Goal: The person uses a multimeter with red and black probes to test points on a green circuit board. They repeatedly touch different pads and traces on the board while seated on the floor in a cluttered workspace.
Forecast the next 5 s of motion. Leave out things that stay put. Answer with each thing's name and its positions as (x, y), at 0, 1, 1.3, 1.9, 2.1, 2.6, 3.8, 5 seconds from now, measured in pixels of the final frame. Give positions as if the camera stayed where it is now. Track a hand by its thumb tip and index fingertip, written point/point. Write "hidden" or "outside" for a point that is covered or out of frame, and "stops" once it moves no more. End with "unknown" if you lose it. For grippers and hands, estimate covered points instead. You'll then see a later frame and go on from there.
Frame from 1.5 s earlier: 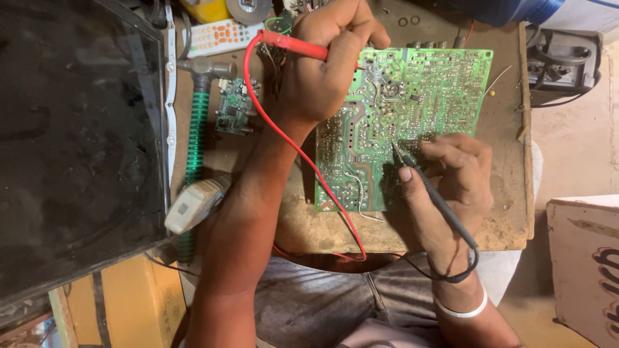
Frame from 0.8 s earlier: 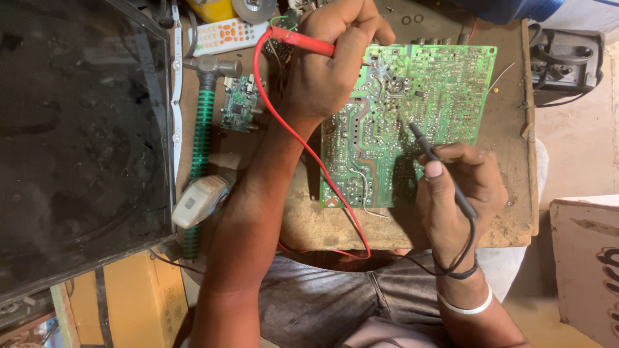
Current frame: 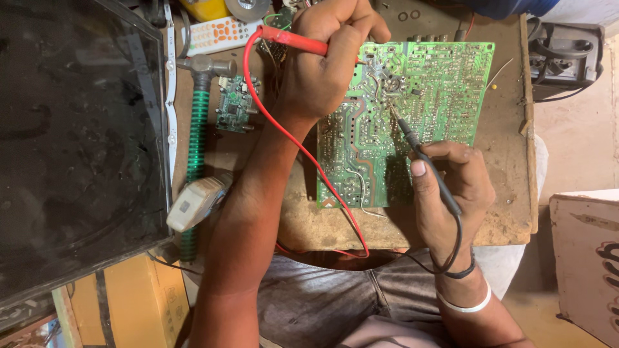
black multimeter probe: (427, 162) (440, 173) (439, 175) (437, 175) (438, 178) (438, 181) (443, 183) (445, 181)
right hand: (418, 162)/(429, 151) (428, 166)/(441, 161) (429, 170)/(441, 162) (427, 170)/(438, 162) (428, 172)/(438, 163) (428, 174)/(436, 172) (442, 182)/(428, 176) (442, 183)/(426, 173)

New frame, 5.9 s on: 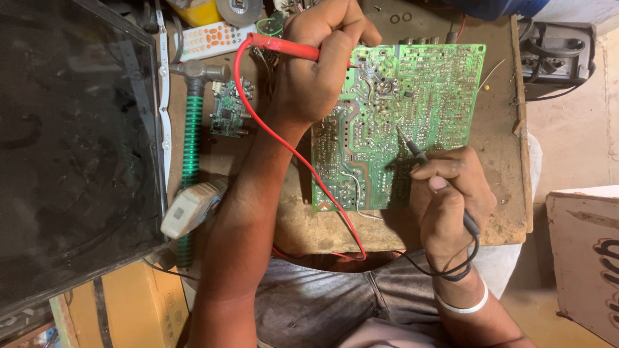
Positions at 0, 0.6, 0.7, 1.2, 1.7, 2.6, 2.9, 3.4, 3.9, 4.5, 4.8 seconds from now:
black multimeter probe: (439, 183) (443, 172) (443, 172) (442, 155) (449, 145) (438, 134) (436, 130) (419, 132) (433, 129) (423, 153) (417, 150)
right hand: (439, 183)/(423, 174) (430, 169)/(432, 163) (430, 168)/(432, 163) (426, 169)/(440, 136) (440, 157)/(457, 146) (442, 165)/(448, 128) (437, 161)/(445, 122) (414, 160)/(427, 117) (432, 161)/(444, 122) (418, 164)/(425, 143) (409, 164)/(417, 131)

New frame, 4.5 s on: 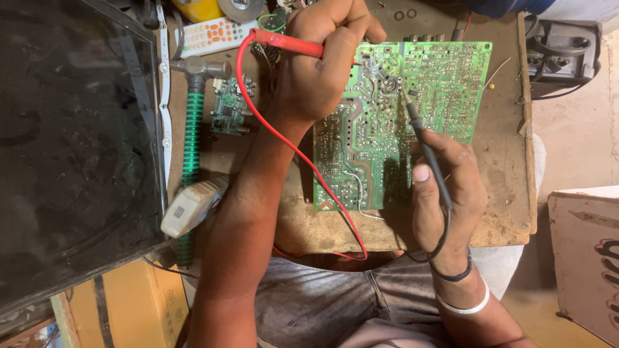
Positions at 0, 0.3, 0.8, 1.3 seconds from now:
right hand: (422, 162)/(429, 140) (413, 162)/(422, 129) (418, 163)/(427, 130) (406, 164)/(423, 129)

